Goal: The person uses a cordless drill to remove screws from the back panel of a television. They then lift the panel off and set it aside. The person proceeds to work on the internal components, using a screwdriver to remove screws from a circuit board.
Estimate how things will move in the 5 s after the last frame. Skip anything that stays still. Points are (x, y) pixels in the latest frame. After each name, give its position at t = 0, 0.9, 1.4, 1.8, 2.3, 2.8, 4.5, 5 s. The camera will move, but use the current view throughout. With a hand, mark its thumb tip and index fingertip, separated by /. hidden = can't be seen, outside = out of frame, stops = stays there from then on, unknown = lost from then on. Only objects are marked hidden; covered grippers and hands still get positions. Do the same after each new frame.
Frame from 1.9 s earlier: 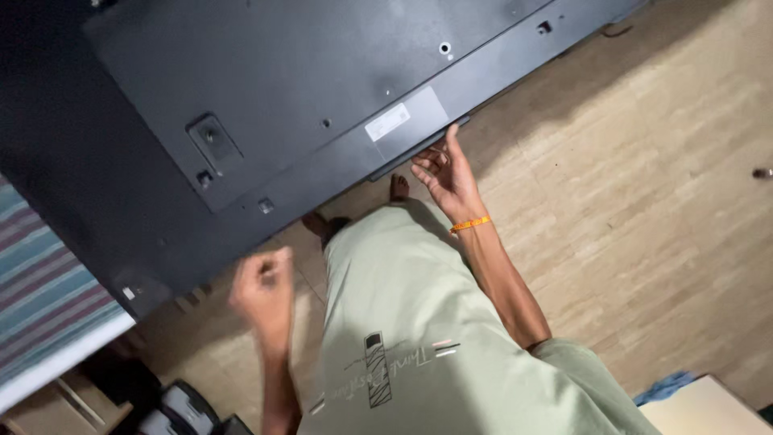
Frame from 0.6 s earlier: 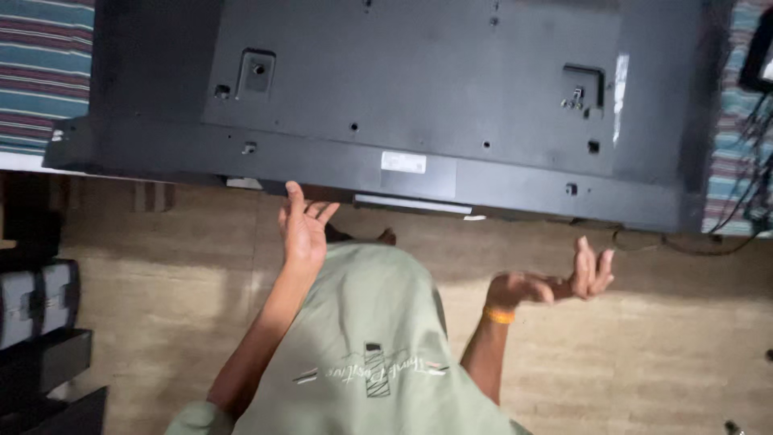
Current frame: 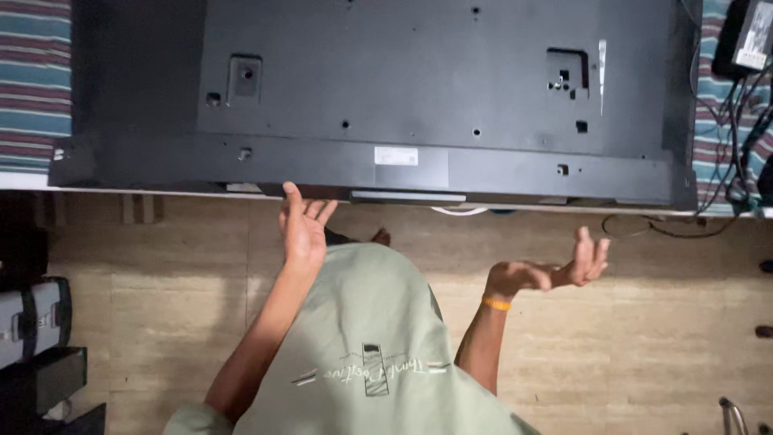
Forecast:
black TV back panel: (386, 85) (394, 86) (391, 89) (393, 77) (364, 68) (352, 62) outside outside
left hand: (289, 187)/(303, 190) (314, 192)/(323, 196) (204, 174)/(227, 166) (211, 171)/(244, 168) (199, 156)/(234, 150) (149, 150)/(194, 135) outside unknown
right hand: (540, 228)/(583, 199) (347, 184)/(326, 150) (333, 219)/(349, 181) (353, 264)/(378, 210) (352, 249)/(383, 213) (455, 182)/(505, 198) outside outside

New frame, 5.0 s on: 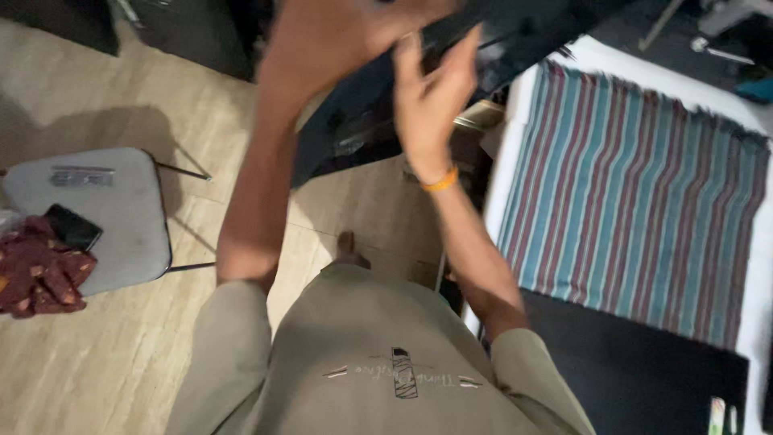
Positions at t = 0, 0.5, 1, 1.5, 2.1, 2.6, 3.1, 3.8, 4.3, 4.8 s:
black TV back panel: (423, 85) (320, 33) outside outside outside outside outside (295, 19) (284, 27) (280, 34)
right hand: (407, 24)/outside (307, 40)/(310, 32) outside unknown

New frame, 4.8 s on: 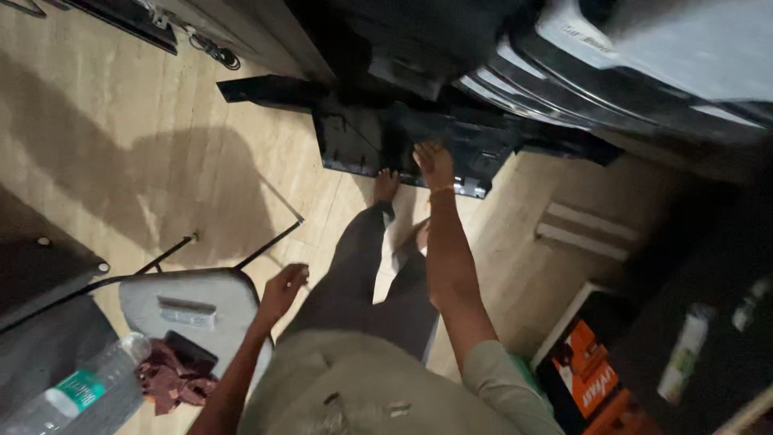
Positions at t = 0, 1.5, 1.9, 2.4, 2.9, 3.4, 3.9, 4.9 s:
black TV back panel: (411, 139) outside stops
left hand: (310, 267)/(311, 260) (312, 335)/(317, 331) (385, 324)/(380, 317) outside outside outside outside outside
right hand: (404, 141)/(404, 131) (415, 213)/(409, 200) (490, 382)/(491, 367) outside outside outside outside outside

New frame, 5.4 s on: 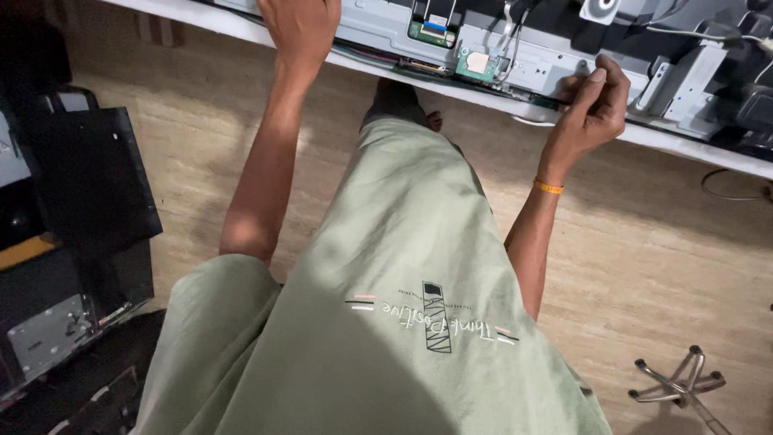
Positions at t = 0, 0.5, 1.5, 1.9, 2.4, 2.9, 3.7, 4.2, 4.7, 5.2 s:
right hand: (608, 59)/(602, 44) (603, 68)/(602, 53) (611, 64)/(616, 45) (613, 61)/(617, 43) (614, 56)/(617, 39) (617, 56)/(616, 41) (612, 66)/(609, 53) (615, 65)/(614, 52) stops

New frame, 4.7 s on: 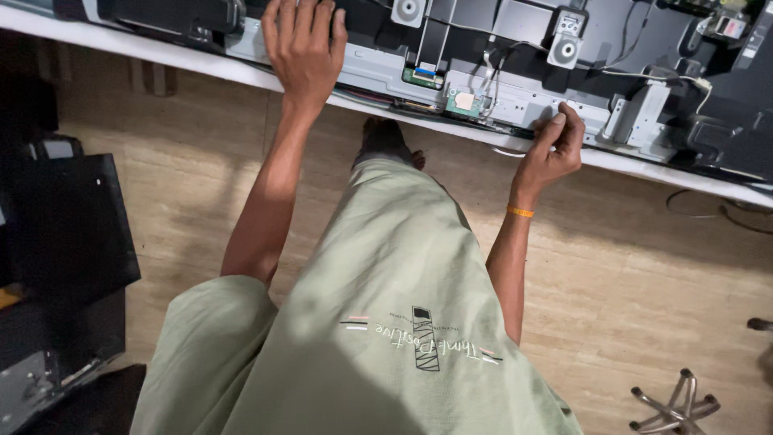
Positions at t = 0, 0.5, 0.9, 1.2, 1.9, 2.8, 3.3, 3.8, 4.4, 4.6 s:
left hand: (338, 10)/outside outside (354, 2)/outside (317, 23)/outside (257, 63)/outside (240, 80)/outside (284, 2)/outside outside outside (350, 11)/outside
right hand: (565, 111)/(565, 98) (566, 104)/(564, 94) (537, 121)/(537, 111) (514, 134)/(513, 124) (451, 109)/(449, 97) (329, 65)/(325, 51) (295, 9)/outside (296, 3)/outside (385, 87)/(383, 74) (471, 107)/(475, 95)

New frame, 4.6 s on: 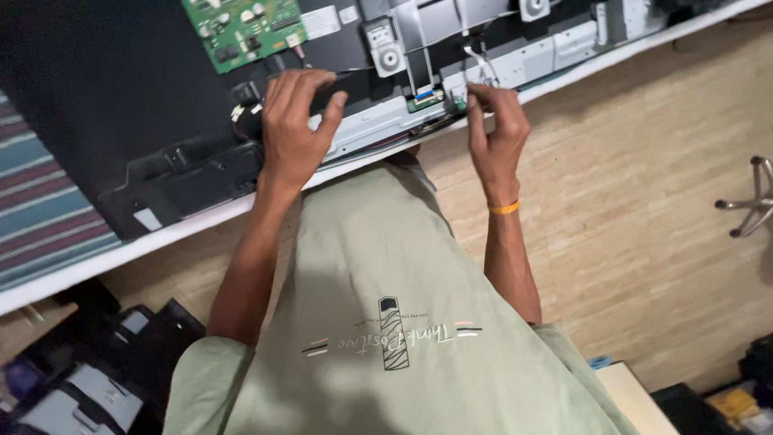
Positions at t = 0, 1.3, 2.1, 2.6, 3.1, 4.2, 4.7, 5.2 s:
black TV speaker module: (205, 181) (205, 181) (205, 181) (207, 172) (209, 164) (7, 268) outside hidden
black TV speaker module: outside outside outside outside (432, 75) outside hidden hidden
left hand: (340, 96)/(329, 82) outside (517, 4)/outside (310, 150)/(291, 154) (232, 185)/(200, 157) outside outside unknown
right hand: (473, 98)/(471, 88) outside (695, 11)/outside outside (437, 113)/(426, 48) (179, 291)/(143, 261) (313, 203)/(304, 179) (391, 152)/(387, 129)

